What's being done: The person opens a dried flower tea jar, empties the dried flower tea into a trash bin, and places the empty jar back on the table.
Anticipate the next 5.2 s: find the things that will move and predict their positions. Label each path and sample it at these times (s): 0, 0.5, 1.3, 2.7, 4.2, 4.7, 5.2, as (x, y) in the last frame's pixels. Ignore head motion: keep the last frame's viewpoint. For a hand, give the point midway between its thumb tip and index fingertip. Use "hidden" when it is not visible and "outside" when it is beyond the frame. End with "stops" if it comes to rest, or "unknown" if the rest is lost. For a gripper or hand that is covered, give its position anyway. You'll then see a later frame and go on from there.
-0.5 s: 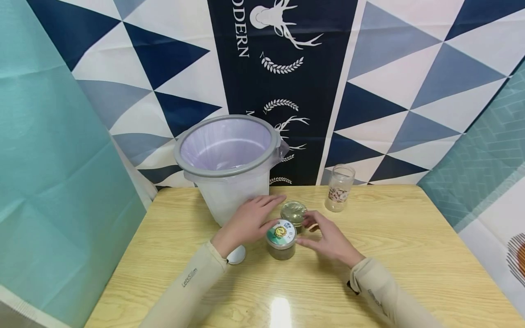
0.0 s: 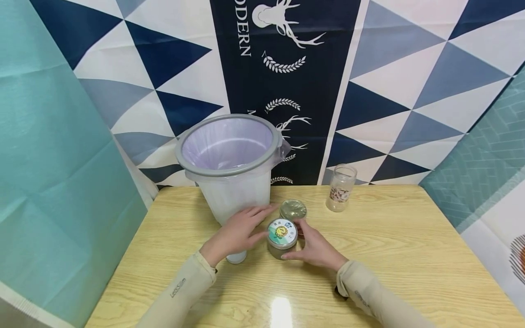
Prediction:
clear jar of dark dried flower tea: (282, 243) (278, 242) (302, 216) (306, 218) (307, 222) (305, 219) (309, 215)
jar lid with green and white label: (281, 232) (276, 232) (299, 206) (294, 211) (299, 214) stops
left hand: (281, 220) (279, 226) (283, 213) (308, 210) (317, 208) (312, 203) (314, 208)
right hand: (294, 237) (284, 240) (308, 214) (306, 217) (306, 222) (305, 218) (310, 212)

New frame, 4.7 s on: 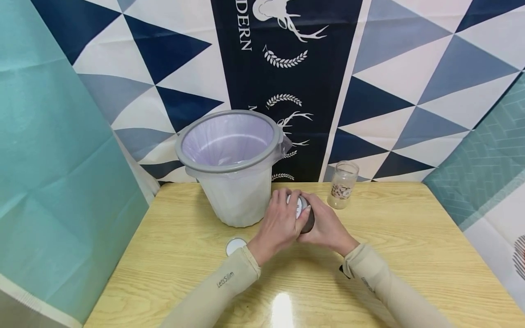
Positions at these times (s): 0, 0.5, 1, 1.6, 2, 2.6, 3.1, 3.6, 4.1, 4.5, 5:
left hand: (313, 201) (315, 205) (314, 206) (313, 204) (314, 209) (316, 206) (318, 209) stops

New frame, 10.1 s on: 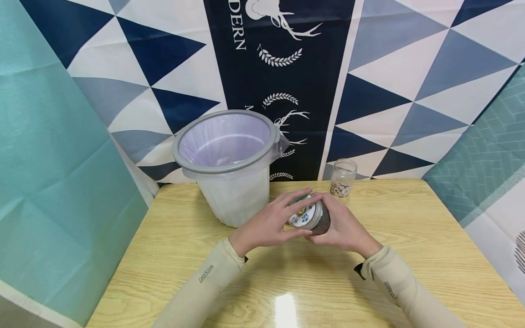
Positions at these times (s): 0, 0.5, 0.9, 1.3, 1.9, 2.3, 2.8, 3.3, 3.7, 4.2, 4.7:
jar lid with green and white label: (304, 212) (302, 210) (302, 212) (302, 211) (303, 213) (302, 212) (301, 211) (299, 210) (298, 209) (290, 208) (280, 213)
left hand: (324, 214) (323, 210) (325, 213) (324, 211) (326, 215) (325, 213) (323, 210) (322, 208) (320, 208) (313, 207) (299, 212)

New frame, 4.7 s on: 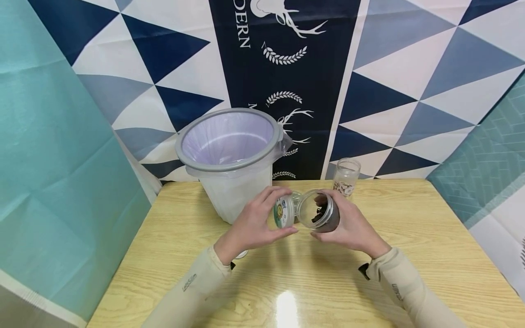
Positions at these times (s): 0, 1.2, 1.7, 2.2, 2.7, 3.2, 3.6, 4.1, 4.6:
clear jar of dark dried flower tea: (319, 211) (324, 209) (326, 207) (330, 206) (330, 205) (331, 186) (311, 137) (281, 109) (259, 100)
jar lid with green and white label: (284, 211) (232, 228) (208, 231) (213, 240) (213, 240) (211, 236) stops
left hand: (303, 211) (242, 231) (219, 226) (220, 235) (219, 232) (175, 150) (196, 123) (197, 129) (199, 130)
right hand: (324, 214) (328, 211) (329, 209) (334, 207) (335, 206) (334, 187) (315, 141) (286, 113) (267, 105)

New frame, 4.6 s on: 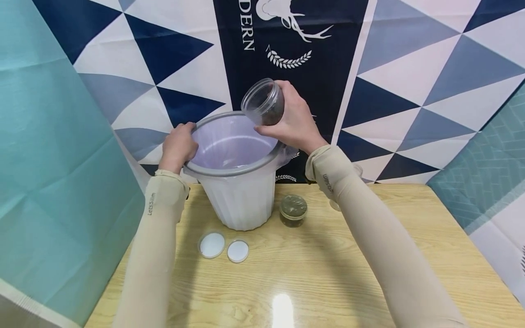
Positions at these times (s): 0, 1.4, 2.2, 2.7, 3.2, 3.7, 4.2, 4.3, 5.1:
clear jar of dark dried flower tea: (263, 103) (268, 114) (265, 116) (266, 115) (264, 113) (262, 113) stops
left hand: (201, 132) (215, 129) stops

